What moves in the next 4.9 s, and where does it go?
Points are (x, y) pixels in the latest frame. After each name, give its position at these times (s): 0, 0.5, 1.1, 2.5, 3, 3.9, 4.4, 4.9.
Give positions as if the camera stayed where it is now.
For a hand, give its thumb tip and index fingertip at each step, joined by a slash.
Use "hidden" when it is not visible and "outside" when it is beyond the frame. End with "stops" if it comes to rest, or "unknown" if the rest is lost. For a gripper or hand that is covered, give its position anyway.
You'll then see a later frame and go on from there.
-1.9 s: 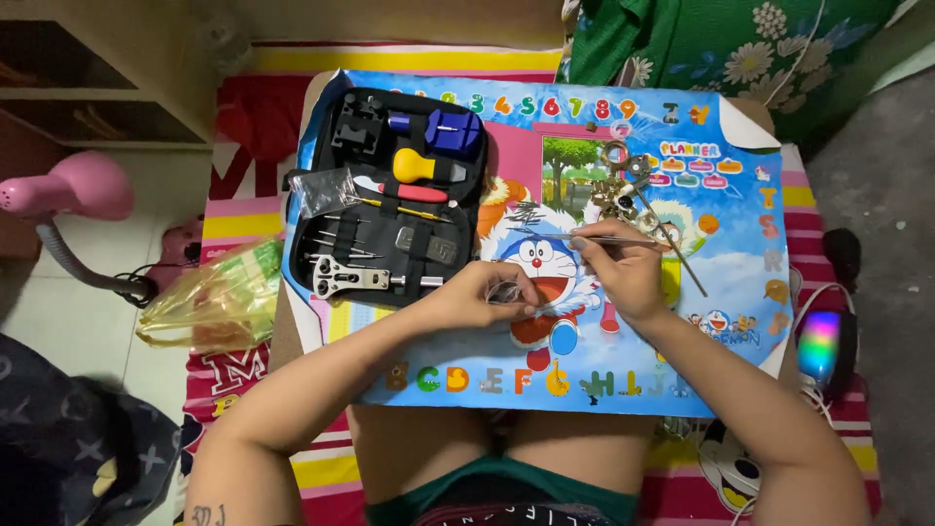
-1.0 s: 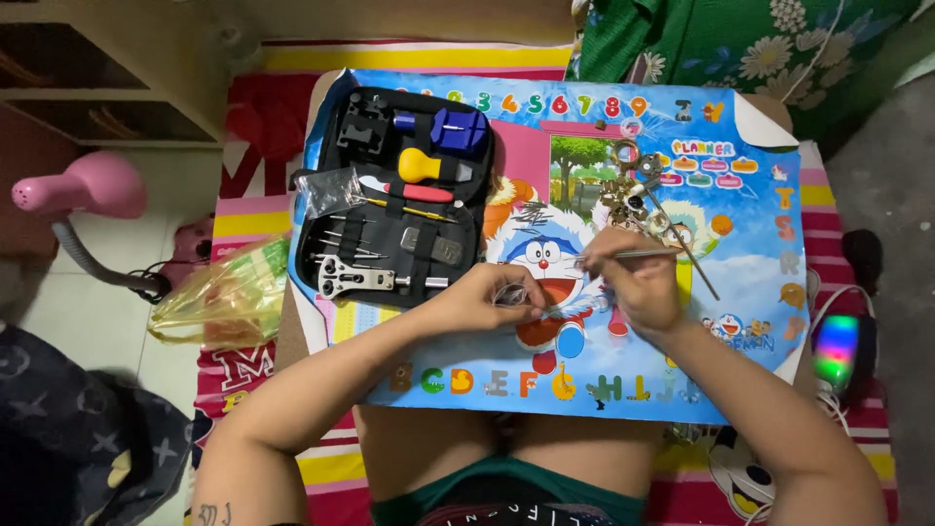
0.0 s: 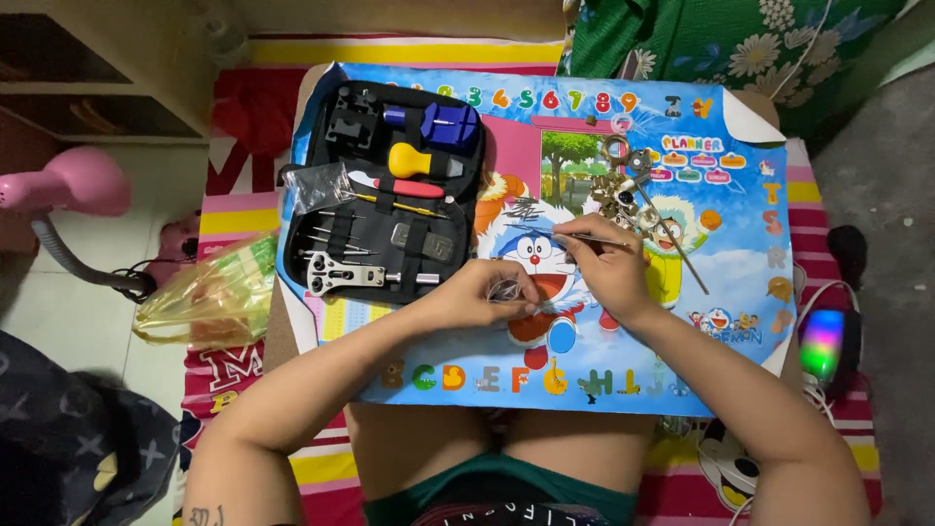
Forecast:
metal tweezers: (581, 237) (576, 240) (619, 256) (571, 247) (572, 250) (597, 254) (614, 249) (604, 251)
right hand: (560, 235)/(554, 229) (552, 236)/(546, 232) (576, 252)/(574, 253) (547, 242)/(537, 235) (543, 246)/(535, 240) (574, 261)/(567, 257) (581, 254)/(575, 249) (580, 263)/(573, 257)

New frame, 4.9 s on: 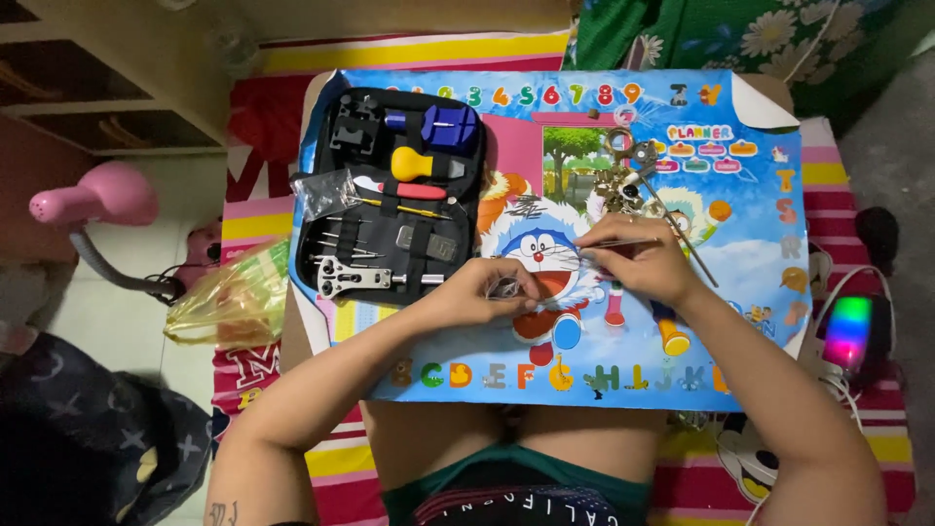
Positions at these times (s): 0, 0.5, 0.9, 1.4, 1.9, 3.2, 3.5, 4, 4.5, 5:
metal tweezers: (611, 244) (608, 241) (625, 242) (611, 267) (588, 265) (565, 347) (556, 349) stops
small clear plastic pouch of pins: (505, 288) (504, 292) (503, 286) (498, 277) (501, 277) (516, 301) (515, 308) stops
left hand: (532, 307)/(534, 298) (533, 314)/(538, 305) (532, 302)/(536, 291) (530, 281)/(535, 279) (532, 288)/(536, 276) (529, 316)/(527, 302) (529, 322)/(536, 306) (534, 320)/(527, 309) (536, 335)/(542, 313) (529, 328)/(541, 308)
right hand: (586, 256)/(578, 251) (581, 249)/(575, 244) (586, 249)/(581, 247) (577, 274)/(572, 274) (579, 270)/(570, 271) (534, 321)/(527, 304) (525, 313)/(525, 305) stops

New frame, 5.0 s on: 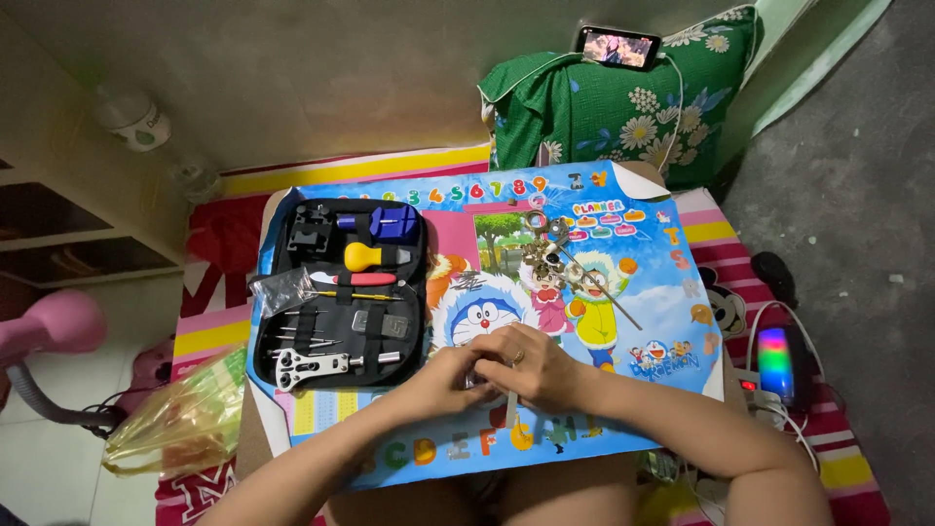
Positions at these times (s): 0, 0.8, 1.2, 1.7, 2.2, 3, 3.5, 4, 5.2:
metal tweezers: (511, 403) (514, 405) (506, 409) (511, 395) (549, 379) (545, 394) (540, 418) (535, 416) (527, 329)
small clear plastic pouch of pins: (473, 377) (473, 379) (475, 373) (479, 367) (484, 363) (490, 360) (486, 374) (482, 373) (469, 364)
left hand: (488, 395)/(495, 374) (487, 396)/(499, 359) (488, 396)/(491, 306) (497, 393)/(503, 327) (498, 389)/(506, 357) (502, 387)/(503, 379) (505, 400)/(515, 354) (491, 390)/(499, 369) (484, 362)/(490, 358)
right hand: (478, 372)/(479, 366) (470, 385)/(477, 372) (479, 382)/(470, 370) (489, 360)/(481, 357) (510, 348)/(499, 351) (503, 367)/(494, 363) (501, 391)/(498, 381) (502, 383)/(498, 379) (511, 330)/(507, 323)

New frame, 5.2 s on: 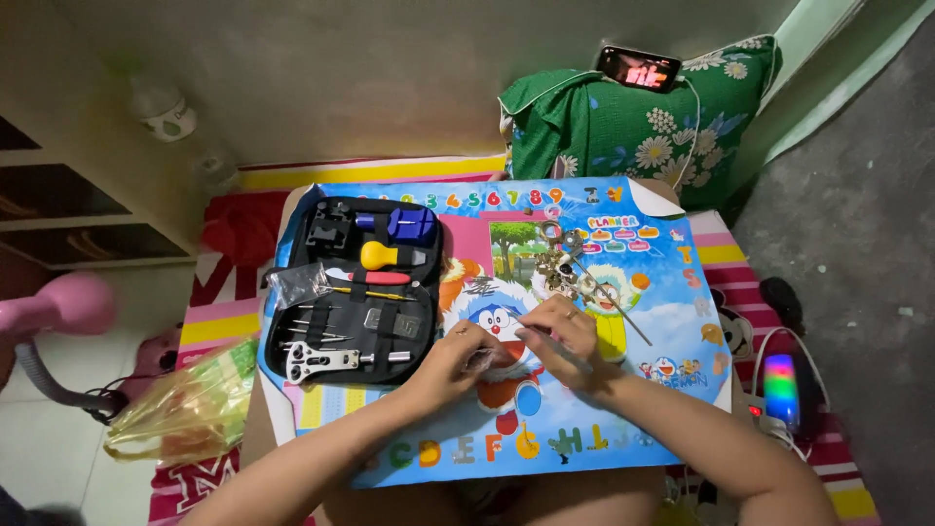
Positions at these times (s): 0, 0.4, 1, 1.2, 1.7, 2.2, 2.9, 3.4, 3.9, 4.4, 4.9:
metal tweezers: (538, 330) (545, 331) (518, 316) (515, 310) (506, 306) (512, 314) (553, 315) (532, 321) (532, 302) (538, 321) (537, 336)
left hand: (494, 360)/(500, 357) (499, 375)/(497, 365) (495, 372)/(489, 363) (491, 368)/(486, 361) (490, 366)/(487, 360) (492, 369)/(491, 367) (497, 381)/(496, 373) (500, 384)/(498, 376) (498, 373)/(502, 366) (493, 377)/(497, 368) (491, 376)/(493, 369)
right hand: (522, 330)/(519, 323) (515, 325)/(518, 316) (498, 317)/(496, 312) (496, 309)/(496, 310) (488, 303)/(490, 305) (493, 310)/(490, 317) (522, 319)/(522, 320) (510, 310)/(508, 305) (514, 309)/(512, 308) (525, 325)/(522, 324) (522, 338)/(518, 339)

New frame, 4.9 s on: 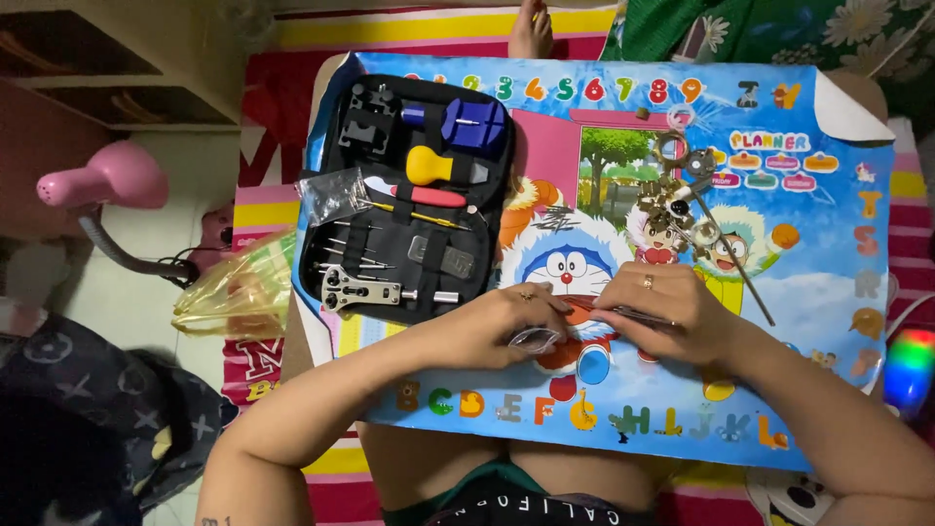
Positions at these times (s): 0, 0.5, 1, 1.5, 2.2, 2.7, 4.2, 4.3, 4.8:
metal tweezers: (625, 313) (653, 332) (637, 244) (643, 236) (660, 258) (669, 241) (628, 241) (629, 240) (656, 308)
right hand: (603, 311)/(597, 312) (613, 341)/(617, 334) (605, 245)/(610, 239) (607, 233)/(606, 232) (620, 258)/(612, 264) (624, 238)/(628, 237) (603, 238)/(599, 236) (607, 238)/(602, 238) (596, 304)/(603, 302)

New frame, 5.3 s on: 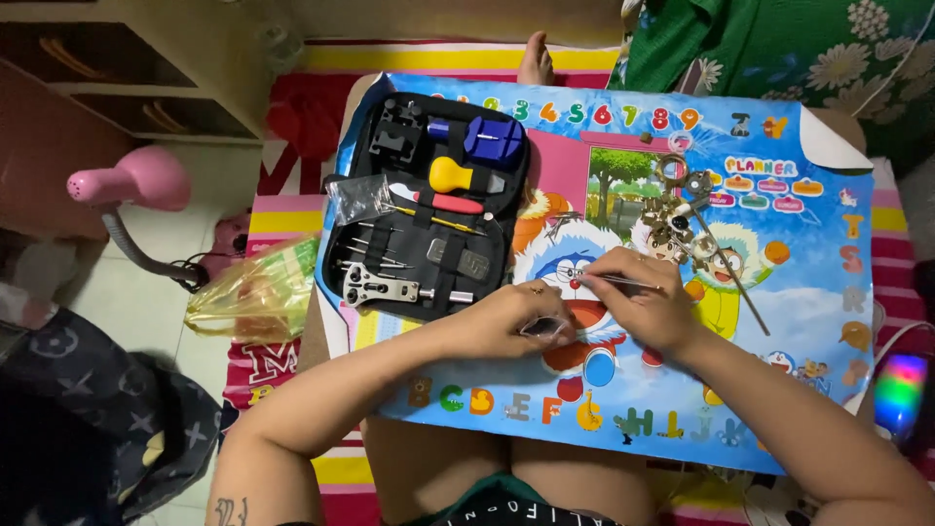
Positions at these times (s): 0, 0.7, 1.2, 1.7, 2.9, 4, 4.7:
metal tweezers: (614, 281) (611, 281) (676, 275) (654, 266) (609, 311) (584, 338) (567, 357)
small clear plastic pouch of pins: (541, 327) (541, 326) (542, 330) (544, 332) (520, 283) (476, 249) (465, 230)
left hand: (564, 346)/(560, 335) (567, 345)/(560, 335) (566, 347)/(564, 335) (567, 348)/(567, 339) (505, 225)/(541, 255) (458, 200)/(468, 244) (450, 183)/(456, 239)
right hand: (586, 275)/(582, 275) (589, 281)/(584, 282) (634, 279)/(634, 281) (630, 272)/(621, 275) (578, 307)/(573, 299) (575, 336)/(575, 327) (576, 369)/(569, 363)

